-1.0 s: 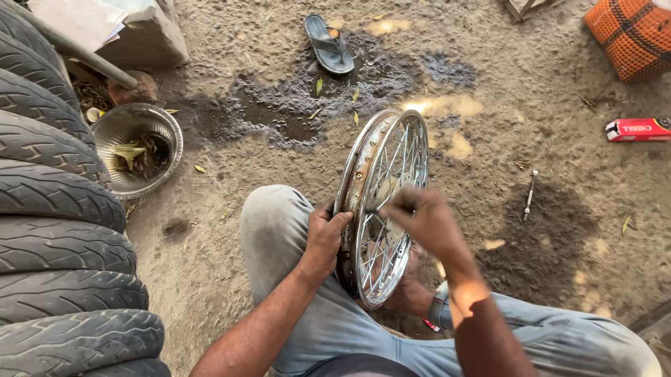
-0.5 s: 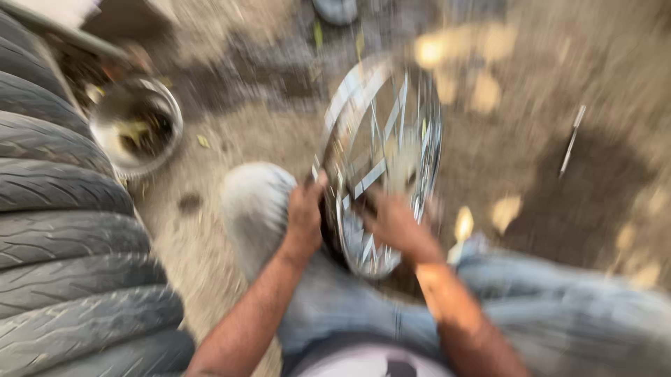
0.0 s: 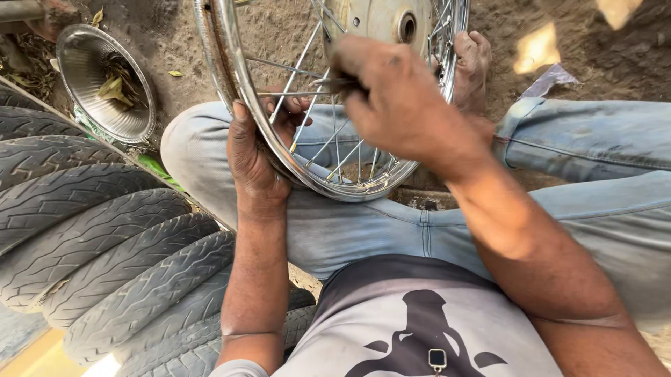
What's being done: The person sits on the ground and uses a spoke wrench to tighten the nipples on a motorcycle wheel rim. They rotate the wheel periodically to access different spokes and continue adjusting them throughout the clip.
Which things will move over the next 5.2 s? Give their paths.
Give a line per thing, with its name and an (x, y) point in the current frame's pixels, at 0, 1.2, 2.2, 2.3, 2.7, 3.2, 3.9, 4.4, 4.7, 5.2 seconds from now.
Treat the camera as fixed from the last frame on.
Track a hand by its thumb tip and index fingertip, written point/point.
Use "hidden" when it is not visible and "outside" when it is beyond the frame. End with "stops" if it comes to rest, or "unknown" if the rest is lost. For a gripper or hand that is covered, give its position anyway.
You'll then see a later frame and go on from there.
chrome spoked motorcycle wheel: (338, 68) (356, 50) (356, 52) (357, 51) (340, 55) (337, 49) (354, 48) (362, 58) (356, 61) (354, 53)
small metal spoke wrench: (333, 81) (352, 42) (336, 43) (350, 66) hidden hidden outside (356, 71) (344, 25) (355, 88)
left hand: (233, 106)/(272, 106) (309, 88)/(314, 55) (311, 84)/(319, 60) (312, 84)/(320, 59) (294, 99)/(296, 85) (293, 114)/(291, 93) (312, 89)/(325, 72) (321, 73)/(334, 59) (318, 76)/(326, 54) (318, 73)/(329, 53)
right hand: (343, 92)/(332, 77) (351, 66)/(364, 53) (356, 50)/(362, 41) (353, 69)/(360, 63) outside outside outside (371, 71)/(372, 66) (356, 37)/(353, 14) (353, 102)/(347, 82)

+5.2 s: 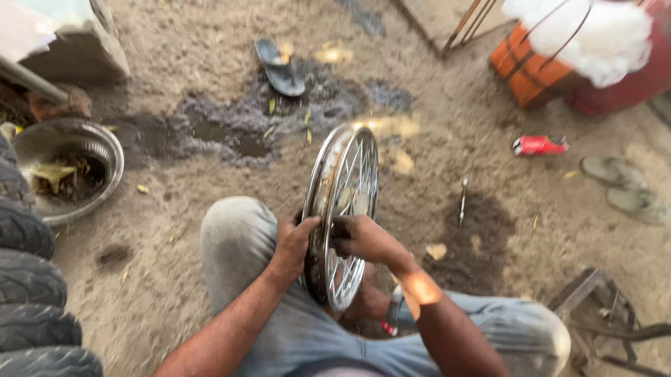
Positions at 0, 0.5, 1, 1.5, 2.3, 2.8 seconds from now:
chrome spoked motorcycle wheel: (341, 216) (340, 215) (339, 217) (339, 218) (360, 230) (356, 228)
small metal spoke wrench: (335, 232) hidden hidden hidden hidden (349, 242)
left hand: (318, 218)/(325, 212) (317, 218)/(322, 214) (315, 218)/(320, 215) (316, 220)/(321, 213) (358, 228)/(355, 240) (334, 219)/(329, 205)
right hand: (333, 239)/(330, 229) (331, 237)/(326, 227) (332, 239)/(330, 234) (331, 239)/(333, 232) (371, 238)/(372, 230) (339, 236)/(344, 228)

